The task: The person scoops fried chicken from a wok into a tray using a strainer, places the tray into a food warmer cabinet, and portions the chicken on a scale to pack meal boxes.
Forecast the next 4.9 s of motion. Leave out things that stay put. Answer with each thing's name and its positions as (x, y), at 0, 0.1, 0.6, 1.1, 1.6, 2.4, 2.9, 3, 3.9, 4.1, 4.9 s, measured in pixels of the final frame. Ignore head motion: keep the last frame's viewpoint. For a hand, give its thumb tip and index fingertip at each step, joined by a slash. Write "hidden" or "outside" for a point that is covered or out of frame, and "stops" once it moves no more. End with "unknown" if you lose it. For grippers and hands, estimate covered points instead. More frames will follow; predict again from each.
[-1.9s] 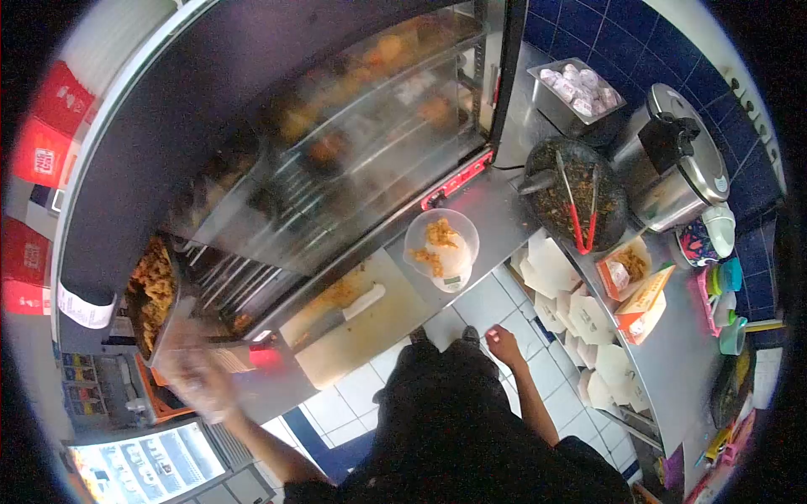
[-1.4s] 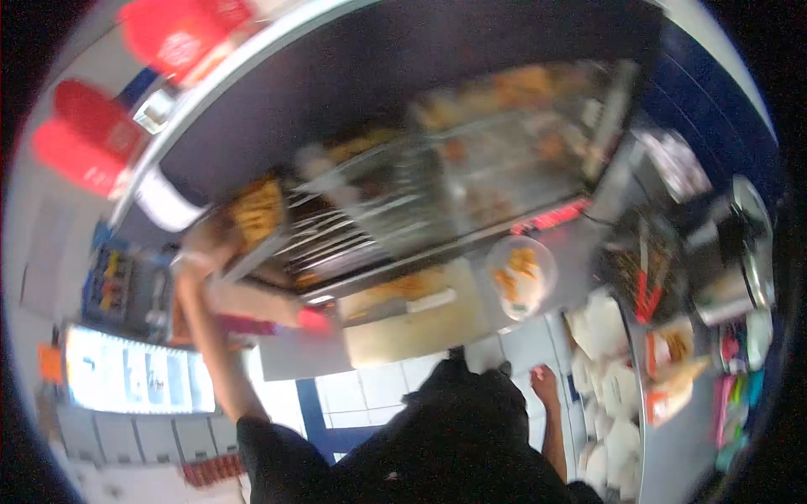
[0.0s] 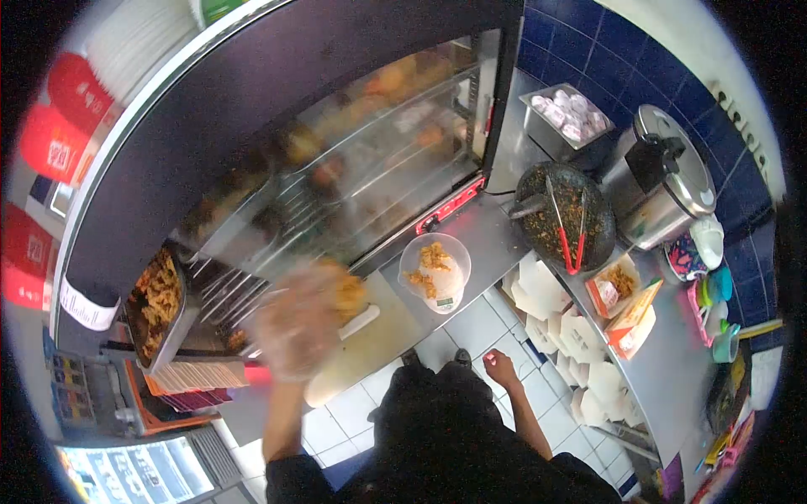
handful of fried chicken: (345, 292) (408, 279) (428, 270) stops
left hand: (330, 297)/(333, 278) (398, 273)/(401, 261) (393, 267)/(395, 261) (341, 336)/(346, 339) (288, 350)/(291, 343) (142, 303)/(134, 287) (149, 312)/(142, 301) (148, 321)/(144, 310) (413, 283)/(410, 277) (363, 320)/(362, 315) (379, 357)/(376, 348)
right hand: (485, 355)/(488, 355) (488, 359)/(490, 360) (447, 327)/(444, 332) (366, 381)/(367, 368) (378, 373)/(377, 364) (410, 355)/(410, 351) (415, 350)/(415, 347) (413, 350)/(414, 346) (458, 341)/(458, 339) (443, 347)/(443, 344) (374, 341)/(375, 335)

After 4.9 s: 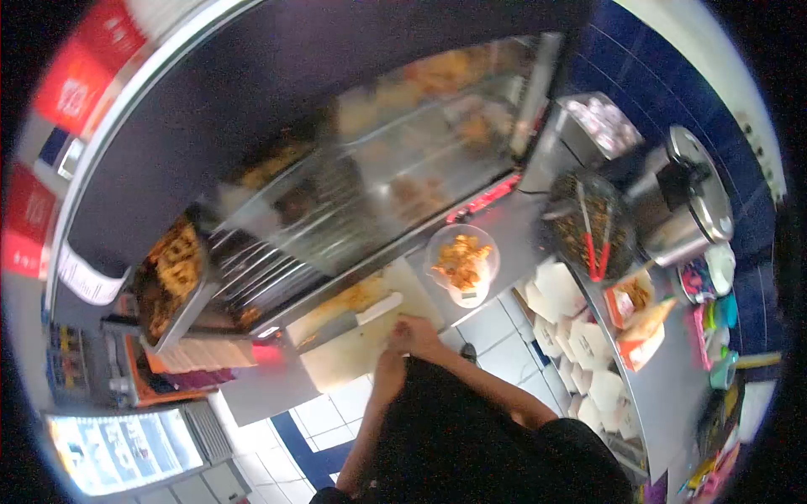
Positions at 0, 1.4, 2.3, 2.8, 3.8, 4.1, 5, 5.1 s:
clear plastic bowl: (462, 258) (462, 258) (496, 277) (659, 390) (673, 346) (684, 368) (468, 265) (468, 265)
handful of fried chicken: (459, 263) (459, 263) (491, 281) (650, 391) (645, 332) stops
left hand: (402, 347)/(399, 338) (158, 312)/(179, 305) (443, 333)/(447, 334) (522, 349)/(521, 347) (526, 346)/(525, 342) (490, 339)/(489, 335) (294, 258)/(288, 261) (254, 259)/(245, 263)
right hand: (397, 330)/(398, 324) (423, 321)/(421, 321) (519, 302)/(521, 291) (654, 411)/(659, 406) (665, 368)/(678, 363) (670, 388)/(674, 379) (491, 259)/(508, 249) (496, 205)/(513, 190)

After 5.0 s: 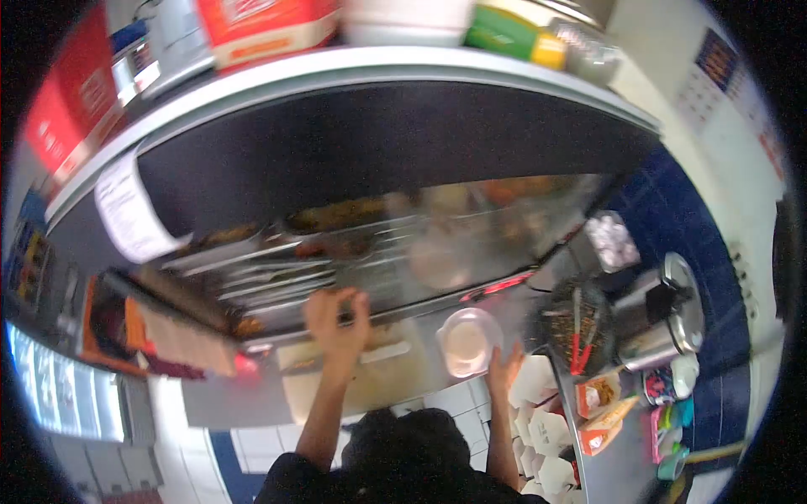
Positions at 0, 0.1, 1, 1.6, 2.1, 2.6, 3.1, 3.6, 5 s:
handful of fried chicken: (606, 423) (606, 423) (606, 423) (606, 423) (606, 423) (606, 423) (606, 431) outside outside
sliding glass warmer door: (410, 252) (410, 252) (358, 266) (299, 279) (405, 230) (405, 230) hidden hidden hidden
paper order receipt: (130, 212) (130, 212) (130, 212) (134, 209) (536, 398) (569, 477) outside outside hidden
paper meal box with dark chicken: (599, 394) (599, 394) (599, 394) (599, 394) (599, 394) (599, 394) (582, 367) (598, 477) outside
paper meal box: (605, 427) (605, 427) (605, 427) (605, 427) (605, 427) (605, 427) (601, 433) outside outside
left hand: (356, 293)/(349, 294) (319, 281)/(308, 281) (151, 314)/(147, 304) (125, 235)/(99, 229) (528, 402)/(525, 388) (587, 411)/(578, 415) (558, 377)/(564, 365) (593, 468)/(597, 454) outside
right hand: (497, 339)/(512, 333) (522, 295)/(537, 286) (474, 254)/(492, 244) (396, 292)/(423, 262) (546, 403)/(540, 389) outside/(602, 502) (596, 452)/(590, 456) outside unknown

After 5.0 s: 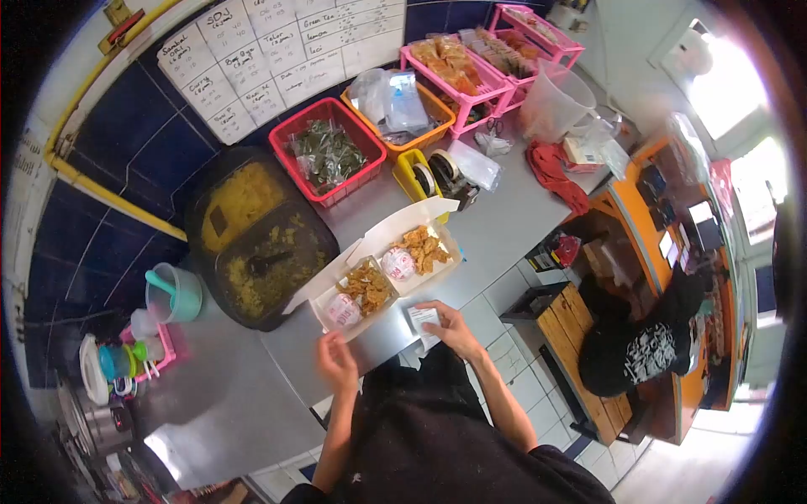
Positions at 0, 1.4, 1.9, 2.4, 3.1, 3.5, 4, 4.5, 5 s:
left hand: (340, 335)/(334, 327) (392, 333)/(387, 321) (398, 376)/(397, 372) (442, 379)/(444, 383) (463, 352)/(462, 355) (488, 354)/(487, 357) (473, 348)/(473, 352) (435, 371)/(433, 368) (413, 393)/(415, 391)
right hand: (425, 324)/(418, 305) (448, 299)/(445, 287) (463, 244)/(459, 223) (552, 161)/(555, 168) (534, 94)/(532, 97) (549, 86)/(547, 88) (592, 52)/(585, 49) (430, 199)/(423, 203) (445, 182)/(438, 179)

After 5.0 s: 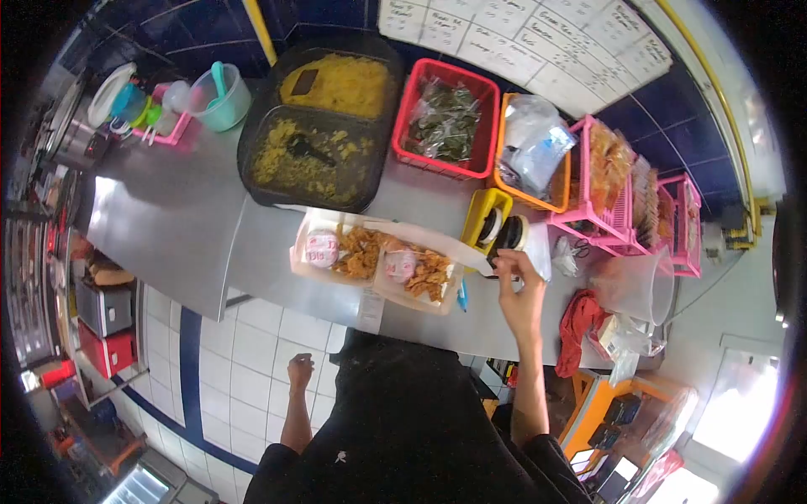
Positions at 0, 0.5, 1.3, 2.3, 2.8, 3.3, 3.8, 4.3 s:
orange sauce packet: hidden hidden (601, 182) (607, 222) (461, 228) (321, 239) stops
green sauce packet: hidden hidden hidden hidden hidden hidden (425, 123) (407, 289)
left hand: (308, 353)/(312, 352) (406, 254)/(411, 242) (424, 258)/(427, 248) (413, 269)/(419, 261) (290, 293)/(290, 281) (281, 299)/(282, 290) (278, 303)/(281, 297) (368, 307)/(360, 291)
right hand: (502, 261)/(500, 252) (586, 250)/(584, 242) (628, 196)/(631, 185) (639, 239)/(637, 232) (337, 225)/(336, 211) (457, 147)/(456, 133) (426, 117)/(425, 106) (417, 284)/(422, 269)

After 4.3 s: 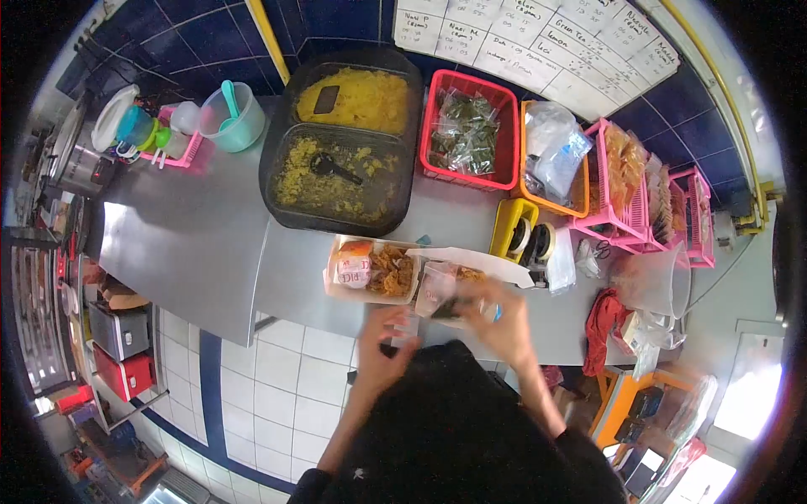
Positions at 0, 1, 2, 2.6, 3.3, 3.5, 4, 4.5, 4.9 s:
green sauce packet: (448, 306) (450, 288) stops
black mesh food cover: (340, 141) (340, 141) (353, 15) (348, 18) (345, 23) (347, 17) (345, 20) (357, 25) (361, 25)
metal tray with egg scraps and scoop: (334, 176) (334, 176) (334, 176) (273, 187) (173, 237) stops
metal tray full of scrambled egg: (353, 101) (353, 101) (353, 101) (353, 101) (353, 101) (357, 115) (350, 145) (331, 158) (331, 166)
left hand: (416, 329)/(407, 314) (296, 226)/(301, 222) outside outside/(274, 5) (239, 3)/(259, 8) outside/(263, 3) outside outside outside
right hand: (466, 304)/(470, 289) (464, 336)/(465, 329) (406, 189)/(417, 191) (322, 181)/(332, 177) (264, 173)/(266, 177) (359, 139)/(366, 151) (372, 154)/(373, 151) (365, 148)/(362, 142) (354, 147)/(353, 138)

